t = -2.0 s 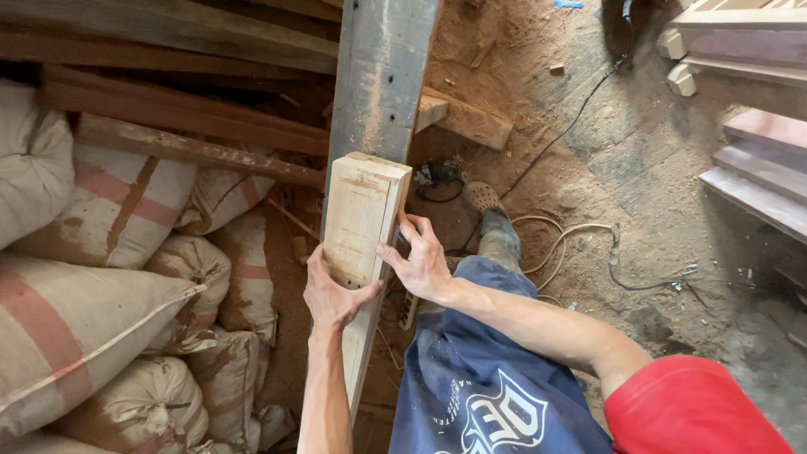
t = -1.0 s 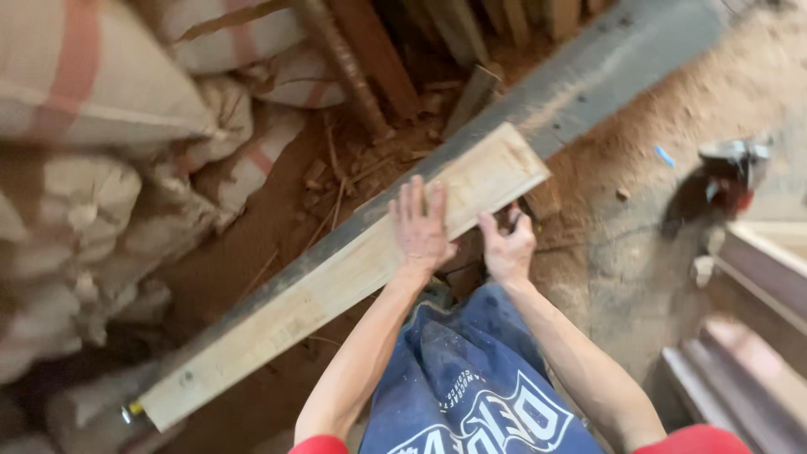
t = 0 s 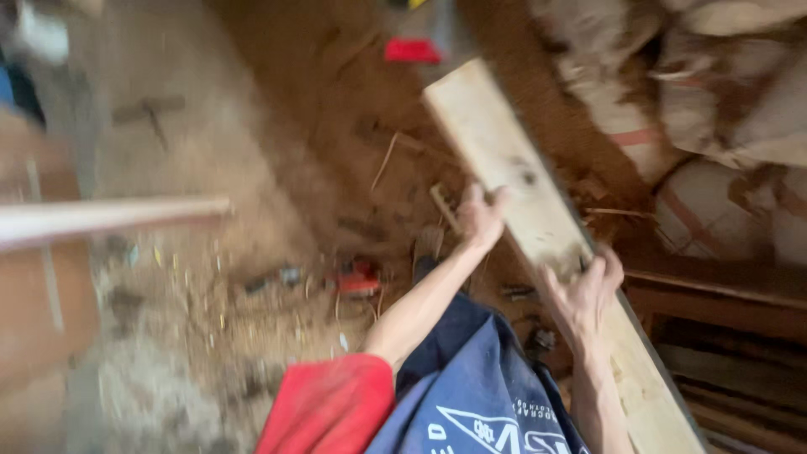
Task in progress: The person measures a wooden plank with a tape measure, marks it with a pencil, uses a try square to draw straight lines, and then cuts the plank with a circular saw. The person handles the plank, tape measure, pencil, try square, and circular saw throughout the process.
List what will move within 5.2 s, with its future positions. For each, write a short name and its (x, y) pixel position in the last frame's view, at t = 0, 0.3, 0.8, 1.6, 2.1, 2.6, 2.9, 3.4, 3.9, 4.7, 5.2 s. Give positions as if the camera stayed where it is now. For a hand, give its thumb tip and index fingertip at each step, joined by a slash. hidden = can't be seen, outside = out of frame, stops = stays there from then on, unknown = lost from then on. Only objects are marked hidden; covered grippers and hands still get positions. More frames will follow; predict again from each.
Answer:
long pale wooden plank: (580, 277) (567, 224) (571, 214) (563, 220) (569, 274) (582, 326) (573, 313) (611, 337) (601, 332) (569, 332) (565, 335)
black pencil: (584, 262) (529, 177) (536, 181) (537, 181) (520, 184) (634, 362) outside outside outside outside outside
left hand: (507, 189)/(487, 173) (515, 189)/(489, 179) (517, 192)/(485, 181) (517, 189)/(483, 179) (511, 187)/(476, 180) (565, 257)/(569, 228) (623, 372)/(676, 351) outside/(723, 452) outside/(719, 448) (627, 446)/outside (622, 439)/outside
right hand: (549, 272)/(592, 263) (514, 193)/(542, 176) (518, 198)/(543, 177) (518, 196)/(543, 176) (504, 190)/(530, 181) (633, 340)/(628, 355) outside outside outside outside outside

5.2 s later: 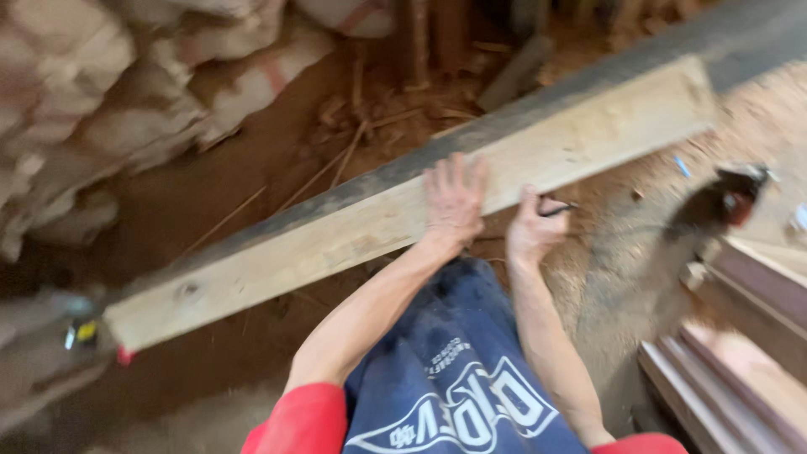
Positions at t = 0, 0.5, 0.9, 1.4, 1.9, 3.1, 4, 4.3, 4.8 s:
long pale wooden plank: (416, 212) (189, 345) stops
try square with red handle and steel blade: (111, 338) (111, 338) (111, 338) (111, 338) (109, 340) (154, 342) stops
black pencil: (555, 211) (592, 200) (364, 202) (180, 304) (156, 343) (151, 332) stops
left hand: (474, 219)/(479, 156) (462, 230)/(431, 179) (209, 303)/(205, 301) (159, 336)/(126, 339) (146, 340)/(135, 345) (181, 317)/(172, 326) (183, 314)/(174, 326) (178, 320)/(167, 333) (177, 319)/(171, 329)
right hand: (530, 187)/(537, 210) (533, 175)/(545, 188) (351, 217)/(361, 213) (178, 319)/(185, 302) (158, 350)/(166, 347) (157, 336)/(153, 332) stops

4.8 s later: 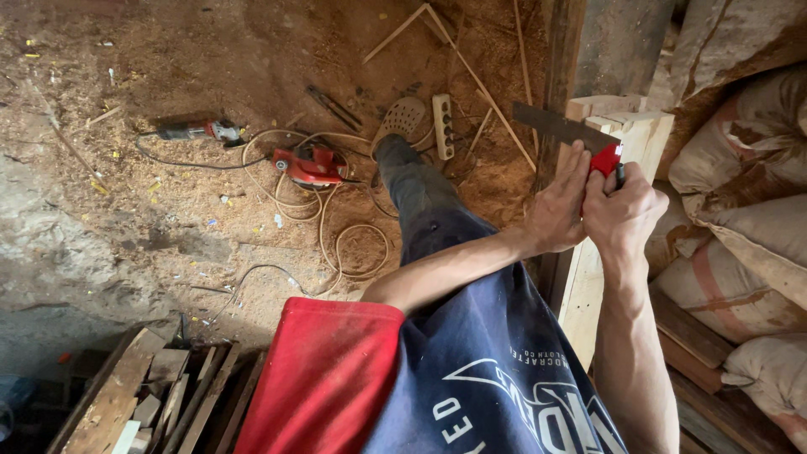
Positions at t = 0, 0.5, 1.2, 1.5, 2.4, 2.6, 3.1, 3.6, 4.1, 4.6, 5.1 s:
try square with red handle and steel blade: (588, 139) (587, 139) (590, 139) (593, 142) (447, 80) (571, 125) (613, 153) (609, 144) (607, 139) (605, 141) (562, 137)
black pencil: (619, 175) (618, 178) (725, 139) (680, 145) (643, 204) (649, 199) (619, 239) (636, 197) (643, 75) (628, 100) (620, 209)
left hand: (598, 210)/(580, 150) (602, 216)/(580, 151) (609, 212)/(582, 150) (612, 214)/(583, 150) (435, 116)/(438, 111) (508, 132)/(512, 126) (556, 145)/(555, 126) (566, 150)/(553, 119) (569, 152)/(554, 118) (569, 152)/(556, 120) (548, 172)/(529, 164)
right hand: (602, 170)/(609, 183) (601, 171)/(609, 187) (702, 132)/(680, 131) (677, 129)/(656, 124) (649, 185)/(632, 173) (642, 191)/(628, 182) (622, 218)/(604, 207) (654, 189)/(630, 184) (632, 73)/(647, 75) (628, 86)/(629, 100) (583, 205)/(598, 196)

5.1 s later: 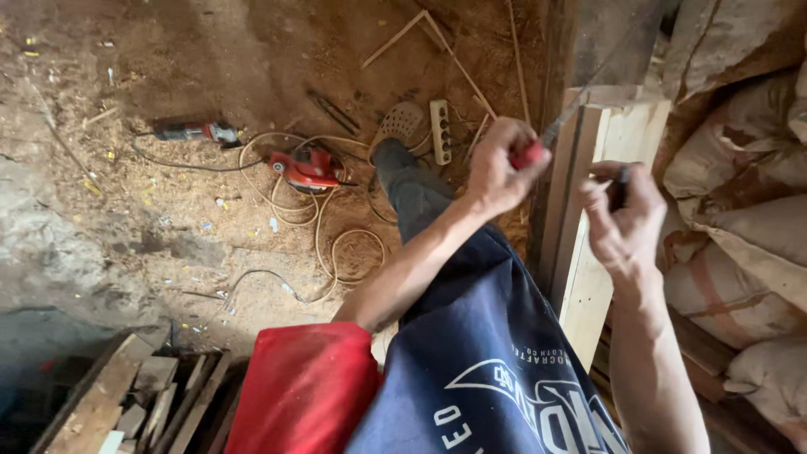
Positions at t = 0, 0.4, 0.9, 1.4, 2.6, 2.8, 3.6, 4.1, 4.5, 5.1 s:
try square with red handle and steel blade: (561, 120) (546, 145) (599, 143) (589, 127) (589, 132) (588, 130) stops
black pencil: (620, 187) (623, 208) (636, 155) (626, 141) (621, 166) stops
left hand: (547, 157)/(528, 149) (597, 218)/(574, 203) (618, 223)/(588, 151) (604, 196)/(586, 141) (599, 200)/(583, 143) (599, 208)/(583, 146) stops
right hand: (583, 182)/(598, 176) (580, 215)/(607, 201) (628, 163)/(639, 157) (610, 147)/(625, 136) (606, 162)/(616, 160) stops

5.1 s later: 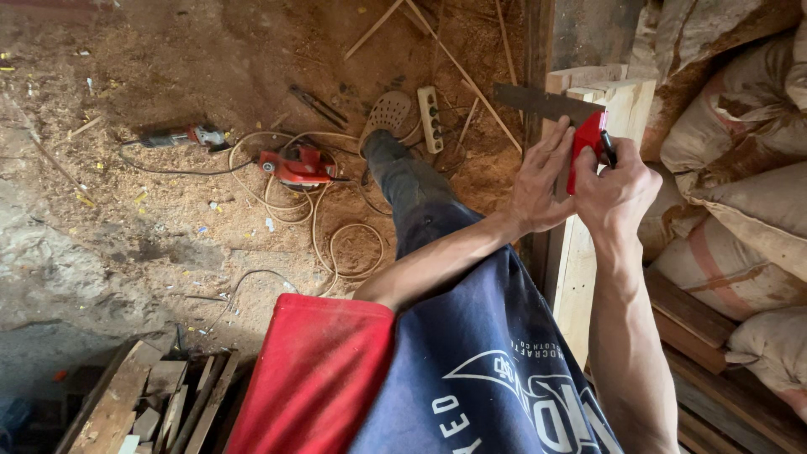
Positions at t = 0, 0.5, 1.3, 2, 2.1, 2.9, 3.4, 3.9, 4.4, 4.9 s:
try square with red handle and steel blade: (571, 111) (572, 111) (565, 111) (555, 108) (555, 109) (530, 263) (507, 389) outside outside outside
black pencil: (608, 149) (609, 148) (565, 60) (545, 62) (559, 46) (522, 349) (512, 435) outside outside outside
left hand: (589, 195)/(567, 129) (590, 196)/(568, 128) (594, 197)/(567, 128) (594, 194)/(565, 127) (594, 194)/(567, 125) (515, 276)/(510, 249) (503, 394)/(505, 379) outside outside outside
right hand: (590, 147)/(602, 143) (590, 146)/(601, 144) (558, 61)/(574, 62) (538, 81)/(549, 70) (565, 71)/(580, 57) (642, 263)/(621, 258) (518, 435)/(511, 424) outside/(475, 451) outside outside

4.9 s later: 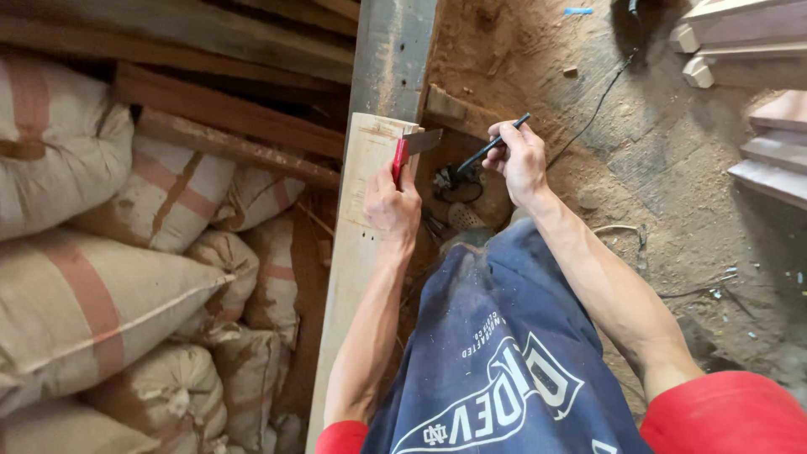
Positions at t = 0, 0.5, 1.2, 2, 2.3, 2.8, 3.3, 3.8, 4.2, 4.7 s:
try square with red handle and steel blade: (414, 144) (413, 143) (412, 140) (409, 141) (410, 143) (357, 142) (364, 137) stops
black pencil: (493, 143) (484, 144) (478, 135) (453, 122) (484, 119) (457, 169) (450, 152) stops
left hand: (404, 168)/(394, 158) (406, 166)/(392, 160) (405, 166)/(392, 160) (406, 164)/(391, 158) (409, 166)/(397, 165) (427, 187)/(411, 184) (431, 201)/(394, 152) (427, 194)/(399, 152) stops
right hand: (508, 126)/(496, 132) (498, 122)/(486, 131) (495, 119)/(486, 124) (470, 115)/(466, 112) (507, 101)/(500, 105) (427, 194)/(451, 184) (424, 165)/(446, 167) stops

